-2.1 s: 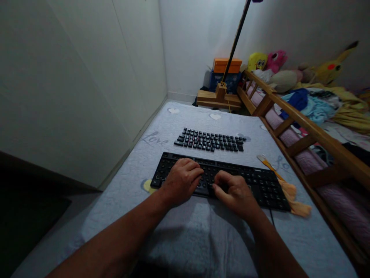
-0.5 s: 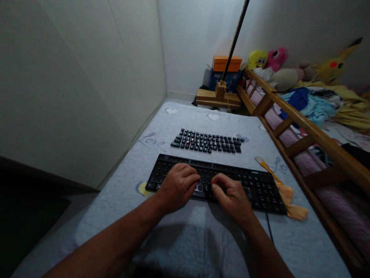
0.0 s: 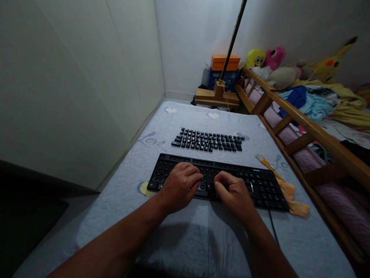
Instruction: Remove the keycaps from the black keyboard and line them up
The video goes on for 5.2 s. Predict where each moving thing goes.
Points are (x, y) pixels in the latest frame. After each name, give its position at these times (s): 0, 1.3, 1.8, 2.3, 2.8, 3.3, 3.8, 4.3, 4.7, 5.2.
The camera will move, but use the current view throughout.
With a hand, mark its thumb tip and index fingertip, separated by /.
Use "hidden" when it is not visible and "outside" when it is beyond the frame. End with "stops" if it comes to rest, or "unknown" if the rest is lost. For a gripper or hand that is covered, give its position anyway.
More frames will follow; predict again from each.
wire keycap puller with black handle: (224, 185) (222, 184) (222, 176) (224, 179) (226, 179) (219, 182) hidden hidden hidden hidden
black keycap: hidden (209, 186) (209, 186) (209, 184) (210, 177) (208, 178) (218, 151) (215, 150) stops
left hand: (200, 182)/(204, 180) (207, 188)/(208, 183) (205, 188)/(208, 184) (208, 187)/(208, 184) (206, 181)/(207, 176) (205, 180)/(207, 176) (202, 178)/(206, 171) (201, 178)/(206, 174) (201, 179)/(206, 176) (201, 179)/(206, 177)
right hand: (217, 183)/(216, 189) (213, 186)/(212, 185) (212, 183)/(211, 183) (213, 184)/(211, 182) (224, 178)/(216, 180) (210, 182)/(206, 178) (221, 155)/(219, 152) (219, 152)/(216, 149) stops

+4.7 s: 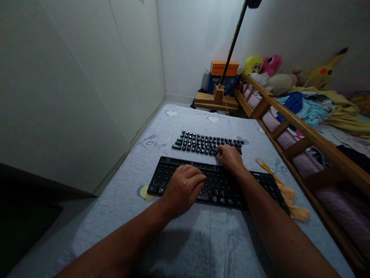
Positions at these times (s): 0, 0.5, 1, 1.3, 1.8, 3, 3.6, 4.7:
wire keycap puller with black handle: hidden hidden (245, 175) (236, 187) (231, 193) (234, 192) (231, 191) (228, 191)
left hand: (202, 183)/(207, 180) (202, 183)/(206, 180) (204, 187)/(208, 183) (205, 189)/(208, 186) stops
right hand: (218, 155)/(216, 152) (218, 155)/(216, 152) (243, 164)/(232, 170) (229, 182)/(226, 187) (221, 190)/(222, 195) (227, 188)/(227, 196) (224, 187)/(222, 193) (220, 193)/(217, 191)

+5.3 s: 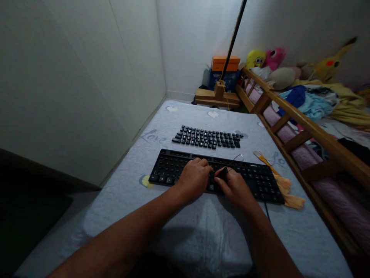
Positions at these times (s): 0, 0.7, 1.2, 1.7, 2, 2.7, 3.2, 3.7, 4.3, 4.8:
wire keycap puller with black handle: (224, 172) (223, 171) (223, 170) (226, 168) (228, 168) (239, 176) (228, 176) hidden hidden hidden
black keycap: hidden hidden (212, 179) (214, 178) (215, 175) (219, 174) (216, 171) (221, 152) (219, 149) (218, 148)
left hand: (209, 174)/(212, 175) (209, 176)/(213, 175) (210, 176)/(213, 176) (211, 179)/(215, 177) (215, 180)/(215, 176) (218, 179)/(219, 176) (216, 174)/(217, 169) (212, 171)/(214, 161) (211, 172)/(216, 168) (211, 173)/(217, 169)
right hand: (217, 178)/(215, 178) (216, 177)/(214, 179) (215, 176)/(213, 178) (218, 174)/(216, 176) (219, 174)/(217, 175) (231, 172)/(222, 171) (221, 175)/(217, 170) (223, 156)/(221, 153) (221, 150)/(219, 147) (220, 149)/(219, 147)

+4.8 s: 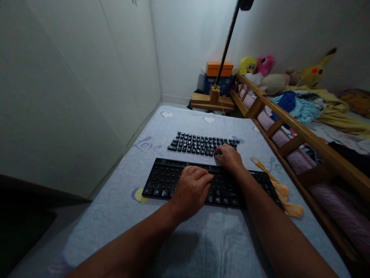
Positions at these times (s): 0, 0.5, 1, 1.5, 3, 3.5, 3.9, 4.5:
wire keycap puller with black handle: hidden hidden hidden (242, 186) (233, 188) (234, 189) (235, 190) (232, 191)
left hand: (209, 184)/(215, 179) (210, 183)/(215, 180) (210, 184)/(215, 181) (212, 191)/(217, 186) stops
right hand: (217, 155)/(216, 154) (217, 154)/(215, 153) (225, 147)/(221, 150) (233, 181)/(231, 186) (223, 188)/(226, 195) (224, 189)/(226, 195) (226, 188)/(229, 195) (222, 193)/(224, 193)

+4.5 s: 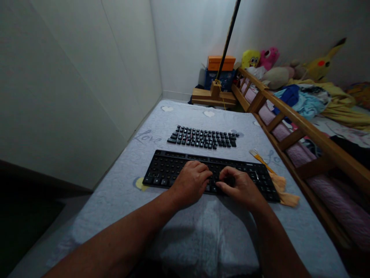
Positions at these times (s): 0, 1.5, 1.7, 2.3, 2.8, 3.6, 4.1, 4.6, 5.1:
wire keycap puller with black handle: (229, 181) (227, 171) (225, 170) (230, 170) (230, 174) (225, 177) (227, 167) hidden hidden
black keycap: hidden (215, 180) (215, 180) (215, 179) (214, 180) (211, 173) (216, 163) (220, 148) (220, 149)
left hand: (209, 180)/(213, 178) (206, 177)/(210, 176) (206, 177)/(210, 176) (212, 183)/(214, 177) (211, 184)/(212, 180) (210, 177)/(211, 173) (209, 174)/(211, 166) (207, 174)/(212, 169) (209, 177)/(214, 173)
right hand: (219, 183)/(221, 182) (217, 179)/(217, 179) (216, 178)/(217, 180) (218, 176)/(218, 177) (218, 178)/(217, 179) (219, 176)/(212, 171) (220, 167)/(217, 164) (222, 150)/(220, 147) (222, 150)/(220, 147)

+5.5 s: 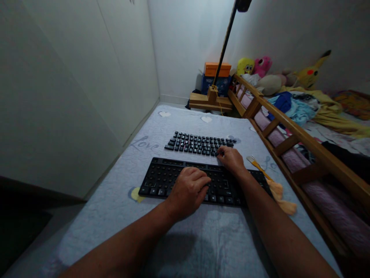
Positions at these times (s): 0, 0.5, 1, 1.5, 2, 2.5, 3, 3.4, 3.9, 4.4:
wire keycap puller with black handle: hidden hidden (243, 183) (241, 188) (235, 192) (239, 191) (242, 188) (242, 188) (238, 189) (239, 183)
right hand: (219, 156)/(217, 153) (230, 148)/(226, 151) (234, 178)/(231, 184) (231, 189)/(231, 192) (226, 194)/(226, 197) (230, 190)/(230, 196) (233, 187)/(233, 191) (232, 187)/(232, 192) (230, 192)/(227, 189) (228, 188)/(228, 186)

